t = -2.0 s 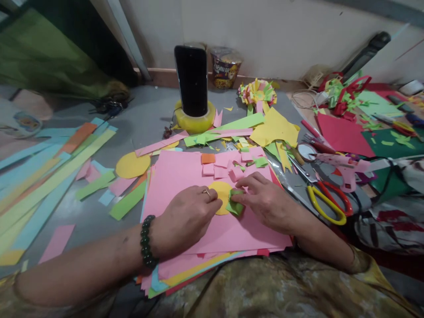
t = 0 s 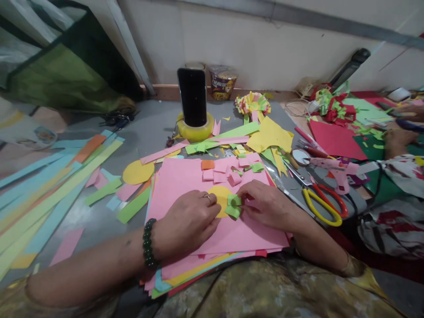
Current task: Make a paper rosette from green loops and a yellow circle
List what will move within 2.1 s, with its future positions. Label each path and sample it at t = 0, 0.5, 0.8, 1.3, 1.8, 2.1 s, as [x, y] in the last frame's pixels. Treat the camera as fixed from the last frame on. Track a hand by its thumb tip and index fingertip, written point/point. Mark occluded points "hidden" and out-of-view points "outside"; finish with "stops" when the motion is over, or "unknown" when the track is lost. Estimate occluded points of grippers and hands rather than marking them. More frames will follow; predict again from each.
green paper loop: [234, 201] [234, 201] [234, 201] [234, 203] [235, 206] [235, 215]
left hand: [216, 214]/[211, 221] [216, 214]/[210, 221] [216, 213]/[210, 222] [216, 214]/[209, 221] [209, 215]/[209, 224] [205, 217]/[207, 228]
right hand: [246, 203]/[239, 201] [241, 200]/[237, 202] [240, 202]/[235, 201] [239, 202]/[231, 203] [238, 209]/[232, 201] [246, 226]/[241, 217]

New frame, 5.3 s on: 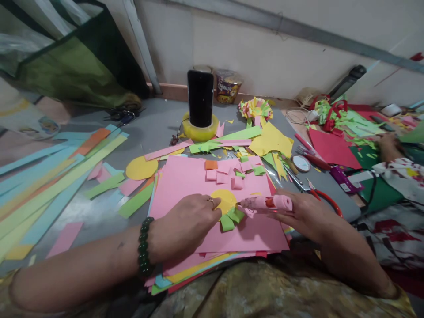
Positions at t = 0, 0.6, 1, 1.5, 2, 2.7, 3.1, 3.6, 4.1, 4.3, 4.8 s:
green paper loop: [259, 170] [259, 170] [259, 170] [259, 170] [259, 170] [288, 173] [267, 160] [258, 160] [400, 170] [269, 195] [238, 206]
pink hot glue gun: hidden hidden [361, 176] [337, 176] stops
left hand: [206, 218]/[212, 224] [207, 218]/[213, 224] [204, 218]/[215, 223] [206, 217]/[213, 225] [205, 218]/[211, 226] [206, 218]/[213, 226] [207, 215]/[214, 221] [261, 169]/[255, 174] [201, 144]/[204, 142] [206, 172]/[218, 175] [213, 205]/[216, 217]

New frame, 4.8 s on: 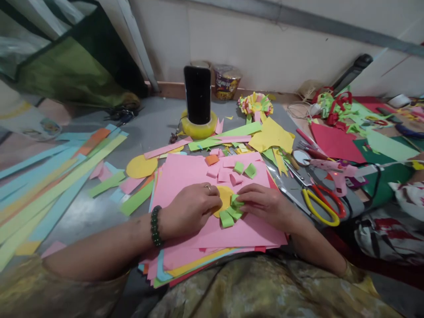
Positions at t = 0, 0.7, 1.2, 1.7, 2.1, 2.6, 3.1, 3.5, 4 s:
right hand: [239, 207]/[234, 205] [246, 204]/[234, 200] [245, 202]/[231, 205] [261, 200]/[244, 205] [247, 197]/[233, 203] [248, 198]/[236, 197] [241, 204]/[238, 200] [246, 197]/[240, 200] [244, 200]/[238, 202]

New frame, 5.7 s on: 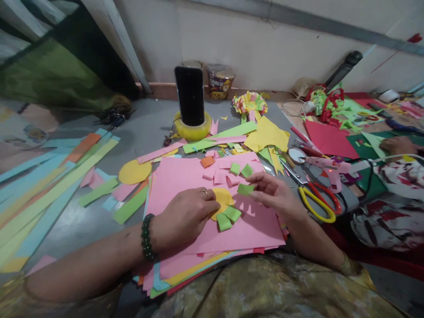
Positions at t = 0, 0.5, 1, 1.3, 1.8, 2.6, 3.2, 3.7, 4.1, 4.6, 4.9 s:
green paper loop: [245, 189] [244, 191] [236, 197] [228, 204] [228, 208] [246, 186] [230, 203] stops
left hand: [207, 209]/[211, 218] [218, 203]/[219, 212] [228, 196]/[217, 200] [233, 206]/[223, 205] [228, 211]/[220, 207] [222, 199]/[216, 192] [206, 204]/[216, 208] [205, 207]/[216, 211] [205, 207]/[215, 215] [205, 210]/[215, 217] [205, 213]/[216, 219]
right hand: [245, 193]/[243, 183] [254, 196]/[244, 202] [246, 202]/[236, 207] [237, 207]/[228, 215] [225, 207]/[231, 194] [242, 189]/[243, 182] [239, 207]/[232, 209] [242, 209]/[230, 210] [240, 203]/[230, 205] [238, 204]/[231, 207] [243, 207]/[229, 209]

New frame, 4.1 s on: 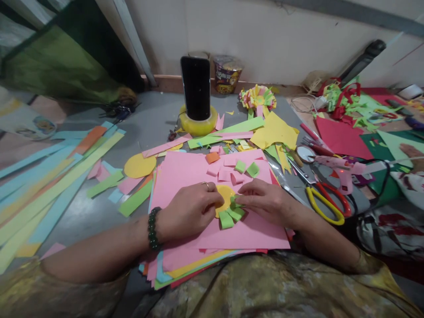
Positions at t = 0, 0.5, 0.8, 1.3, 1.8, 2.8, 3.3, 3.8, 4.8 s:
right hand: [245, 201]/[235, 202] [243, 202]/[235, 204] [248, 205]/[233, 207] [242, 204]/[237, 206] [242, 203]/[236, 207] [244, 207]/[239, 202] [243, 206]/[237, 209] [255, 200]/[239, 199] [248, 200]/[233, 209]

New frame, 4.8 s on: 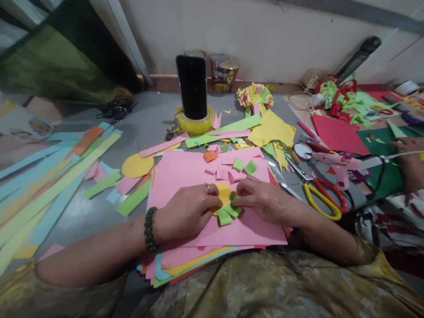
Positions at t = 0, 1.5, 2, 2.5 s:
green paper loop: [234, 199] [234, 208] stops
pink hot glue gun: [339, 164] [348, 161] hidden hidden
left hand: [208, 206]/[216, 214] [206, 206]/[208, 218] stops
right hand: [245, 198]/[231, 206] [326, 165]/[335, 175] unknown

